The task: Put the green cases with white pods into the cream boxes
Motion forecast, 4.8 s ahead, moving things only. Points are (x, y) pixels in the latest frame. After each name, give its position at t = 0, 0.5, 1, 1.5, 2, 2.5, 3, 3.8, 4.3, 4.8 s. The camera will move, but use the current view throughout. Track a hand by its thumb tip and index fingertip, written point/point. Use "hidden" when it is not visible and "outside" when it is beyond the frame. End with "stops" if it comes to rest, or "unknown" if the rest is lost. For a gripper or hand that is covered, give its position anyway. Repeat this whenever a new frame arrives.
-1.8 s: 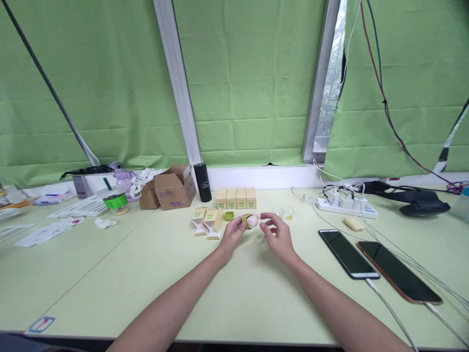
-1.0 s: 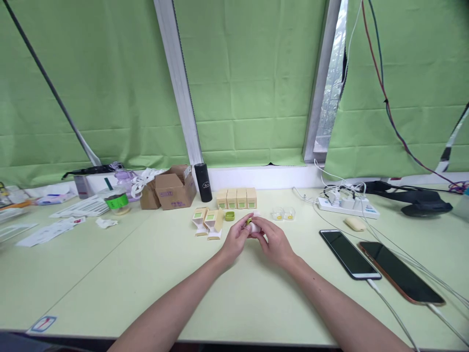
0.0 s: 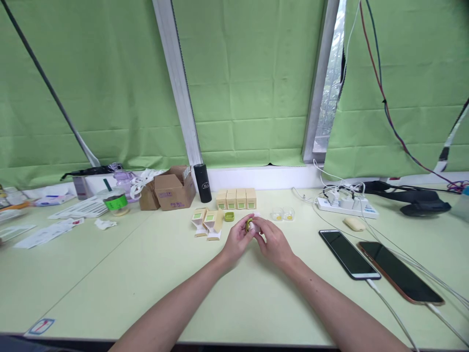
green case lid: (248, 225) (249, 226) (252, 227) (254, 227) (253, 222) (252, 229) (248, 221) (240, 213) stops
white pod: (253, 228) (252, 227) (252, 224) (254, 222) hidden hidden hidden (246, 218) stops
clear case base: (289, 215) (289, 215) (289, 215) (289, 215) (289, 215) (289, 215) (290, 213) (267, 218) (264, 222) (261, 225)
left hand: (257, 228)/(256, 214) (258, 228)/(256, 216) (256, 228)/(254, 213) (251, 225)/(250, 214) (246, 230)/(251, 214) (247, 231)/(255, 222) (248, 227)/(247, 215) (242, 215)/(243, 215) stops
right hand: (257, 231)/(250, 221) (258, 232)/(249, 221) (256, 235)/(254, 216) (257, 230)/(258, 217) (259, 221)/(258, 218) (257, 221)/(254, 224) (293, 216)/(292, 205) (272, 212)/(273, 209) (271, 211)/(265, 216) (259, 225)/(260, 216)

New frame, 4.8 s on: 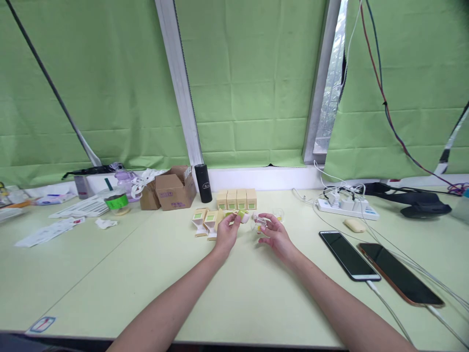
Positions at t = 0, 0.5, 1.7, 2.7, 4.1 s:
green case lid: (241, 214) (243, 215) (250, 221) (252, 225) (256, 221)
white pod: (245, 218) (246, 220) (252, 228) hidden (257, 226)
clear case base: (261, 226) (255, 230) (254, 231) (252, 233) (257, 227)
left hand: (241, 215)/(242, 218) (242, 216)/(244, 219) (249, 221)/(249, 223) (252, 224)/(250, 220) (249, 226)/(248, 216)
right hand: (259, 226)/(260, 217) (253, 234)/(256, 219) (254, 232)/(257, 217) (252, 235)/(255, 219) (264, 222)/(262, 215)

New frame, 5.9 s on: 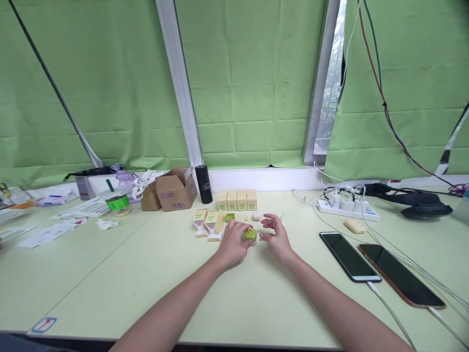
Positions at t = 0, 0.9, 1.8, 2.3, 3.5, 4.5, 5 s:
cream box: (214, 224) (216, 217) (221, 210) (249, 214) (250, 230) (246, 212) (245, 218)
left hand: (250, 241)/(254, 230) (221, 224)/(216, 217) (225, 217)/(224, 207) (243, 228)/(247, 222) (247, 235)/(245, 216) (243, 225)/(240, 210) (241, 220)/(235, 209)
right hand: (261, 234)/(264, 217) (263, 228)/(266, 217) (262, 226)/(263, 217) (255, 227)/(253, 221) (263, 237)/(253, 220) (266, 230)/(264, 212) (262, 232)/(257, 215)

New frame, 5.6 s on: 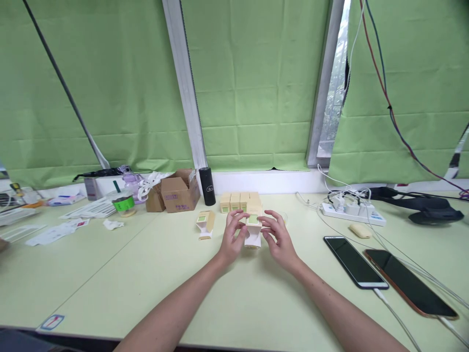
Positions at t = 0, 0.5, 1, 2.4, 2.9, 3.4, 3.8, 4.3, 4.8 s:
left hand: (245, 226)/(249, 218) (251, 229)/(250, 218) stops

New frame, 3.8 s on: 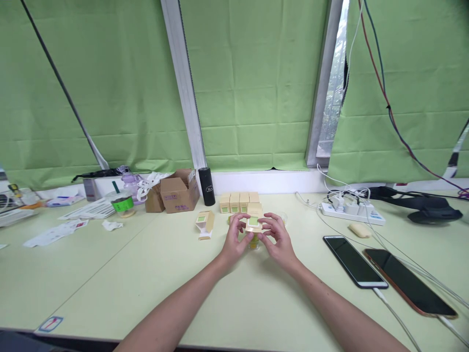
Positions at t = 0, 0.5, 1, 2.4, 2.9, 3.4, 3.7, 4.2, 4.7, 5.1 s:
green case lid: (254, 240) (254, 240) (254, 240) (253, 236) (268, 229) (268, 229) (267, 229) (268, 228) (266, 214) (262, 218)
clear case base: (254, 245) (254, 245) (254, 245) (252, 243) (268, 236) (268, 235) (267, 236) (268, 235) (263, 218) (259, 222)
cream box: (254, 220) (254, 220) (253, 220) (239, 217) (254, 235) (254, 236) (253, 236) (254, 236) (257, 240) (257, 241)
left hand: (254, 232)/(249, 219) (254, 230)/(249, 220) (254, 230)/(249, 220) (238, 220)/(234, 213) (250, 238)/(249, 224) (246, 226)/(249, 226) (245, 224)/(248, 223) (241, 233)/(246, 218) (243, 235)/(249, 220) (244, 236)/(250, 221)
right hand: (260, 233)/(259, 222) (260, 231)/(258, 223) (260, 230)/(258, 222) (259, 244)/(254, 232) (272, 237)/(269, 226) (272, 236)/(268, 226) (272, 236)/(268, 226) (273, 234)/(270, 225) (270, 223)/(272, 212) (266, 226)/(265, 215)

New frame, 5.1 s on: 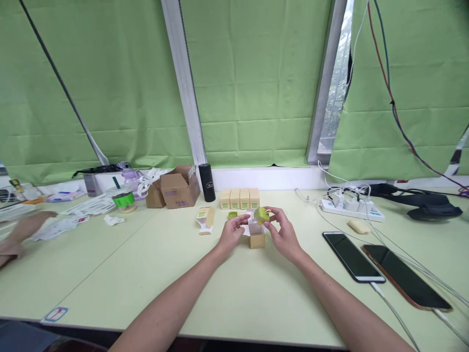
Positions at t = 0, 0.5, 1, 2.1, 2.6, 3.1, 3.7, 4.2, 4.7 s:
green case lid: (262, 214) (258, 223) (255, 229) (257, 232) (257, 232) hidden hidden hidden hidden
clear case base: (259, 218) (256, 228) hidden hidden hidden hidden hidden hidden hidden
left hand: (244, 231)/(250, 217) (243, 232)/(250, 217) (244, 232)/(251, 217) (252, 226)/(250, 218) stops
right hand: (266, 221)/(265, 211) (265, 229)/(259, 219) (261, 229)/(256, 230) (267, 223)/(266, 217) (263, 224)/(264, 219) (260, 226)/(261, 221) (263, 225)/(263, 219) (263, 228)/(261, 223) (265, 232)/(261, 232)

